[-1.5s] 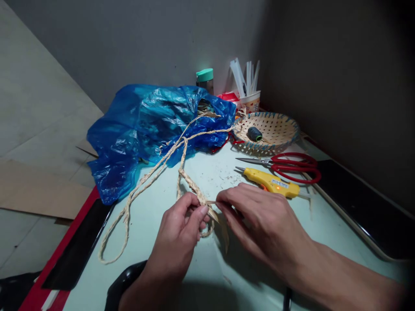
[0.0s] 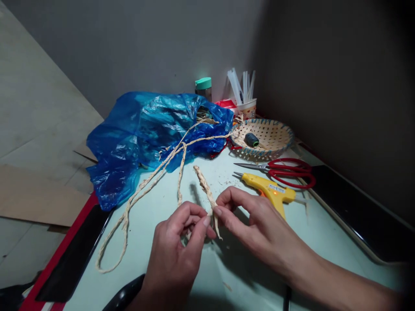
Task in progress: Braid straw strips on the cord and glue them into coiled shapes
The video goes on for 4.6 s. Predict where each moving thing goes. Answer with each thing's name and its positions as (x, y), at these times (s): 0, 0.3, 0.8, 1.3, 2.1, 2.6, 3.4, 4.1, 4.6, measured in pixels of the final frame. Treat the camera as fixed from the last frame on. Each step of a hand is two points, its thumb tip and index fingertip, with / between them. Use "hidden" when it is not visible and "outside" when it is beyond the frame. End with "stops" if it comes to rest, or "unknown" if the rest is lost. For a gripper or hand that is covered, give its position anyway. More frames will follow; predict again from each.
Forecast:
braided straw piece: (210, 197) (203, 202) (198, 208) (208, 200) (202, 205) (197, 205) (204, 204) (208, 202) (206, 199)
left hand: (210, 214)/(209, 225) (212, 230)/(223, 228) (222, 241)/(227, 232) (210, 213)/(212, 212) (213, 211)/(211, 217) (209, 210)/(200, 224) (211, 210)/(206, 228) (209, 219)/(212, 231) (206, 230)/(217, 219)
right hand: (216, 207)/(219, 218) (216, 211)/(217, 223) (208, 215)/(209, 222) (215, 202)/(215, 216) (216, 213)/(218, 219) (218, 224)/(214, 234) (214, 217)/(214, 213) (219, 216)/(223, 228) (212, 213)/(221, 227)

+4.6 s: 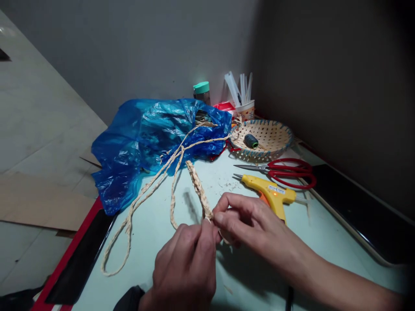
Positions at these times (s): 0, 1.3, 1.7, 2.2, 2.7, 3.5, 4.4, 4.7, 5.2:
braided straw piece: (204, 202) (234, 230) (210, 246) (220, 235) (227, 213) (230, 224) (227, 232) (224, 235) (223, 237)
left hand: (205, 233)/(215, 222) (224, 226)/(243, 234) (231, 207)/(228, 228) (238, 204)/(245, 217) (226, 218)/(235, 209) (231, 206)/(239, 210) (236, 215)/(231, 217) (233, 216)/(229, 225) (236, 218)/(233, 220)
right hand: (210, 216)/(219, 230) (241, 223)/(236, 199) (233, 219)/(223, 203) (229, 193)/(233, 200) (232, 180)/(235, 189) (227, 197)/(239, 209) (236, 203)/(228, 208) (233, 204)/(233, 214) (222, 209)/(222, 210)

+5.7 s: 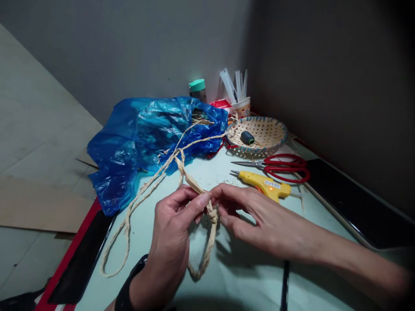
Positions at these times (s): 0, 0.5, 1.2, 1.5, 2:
left hand: (210, 192)/(210, 198) (204, 188)/(202, 193) (205, 187)/(205, 193) (211, 192)/(205, 201) (210, 194)/(204, 207)
right hand: (222, 216)/(211, 213) (210, 220)/(206, 218) (211, 214)/(210, 221) (212, 221)/(212, 209) (238, 191)/(252, 200)

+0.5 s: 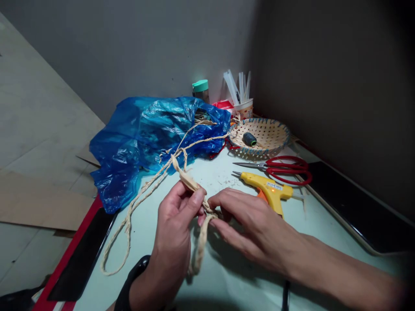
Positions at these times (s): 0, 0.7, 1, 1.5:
braided straw piece: (207, 208) (209, 204) (209, 208) (216, 217)
left hand: (208, 187)/(205, 193) (208, 187)/(208, 192) (214, 192)/(207, 200) (213, 194)/(207, 206)
right hand: (212, 220)/(208, 217) (214, 214)/(213, 221) (215, 221)/(214, 209) (241, 192)/(255, 200)

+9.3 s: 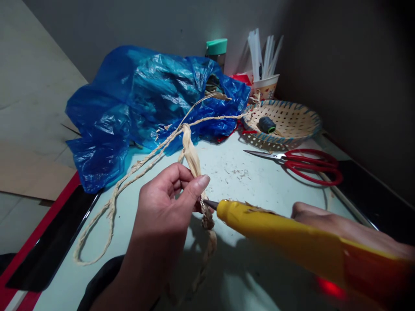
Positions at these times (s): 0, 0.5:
right hand: (290, 263)/(281, 257) (288, 268)/(299, 268)

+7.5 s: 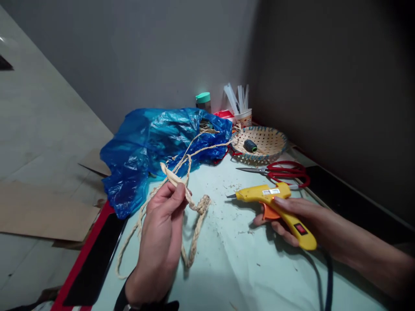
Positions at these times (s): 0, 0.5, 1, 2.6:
braided straw piece: (193, 205) (199, 204) (225, 213) (242, 199)
left hand: (184, 181)/(186, 192) (186, 181)/(187, 191) (223, 206)/(222, 212) (231, 218)/(243, 230)
right hand: (269, 199)/(260, 222) (258, 210)/(263, 233) (226, 197)/(230, 217) (243, 186)/(231, 184)

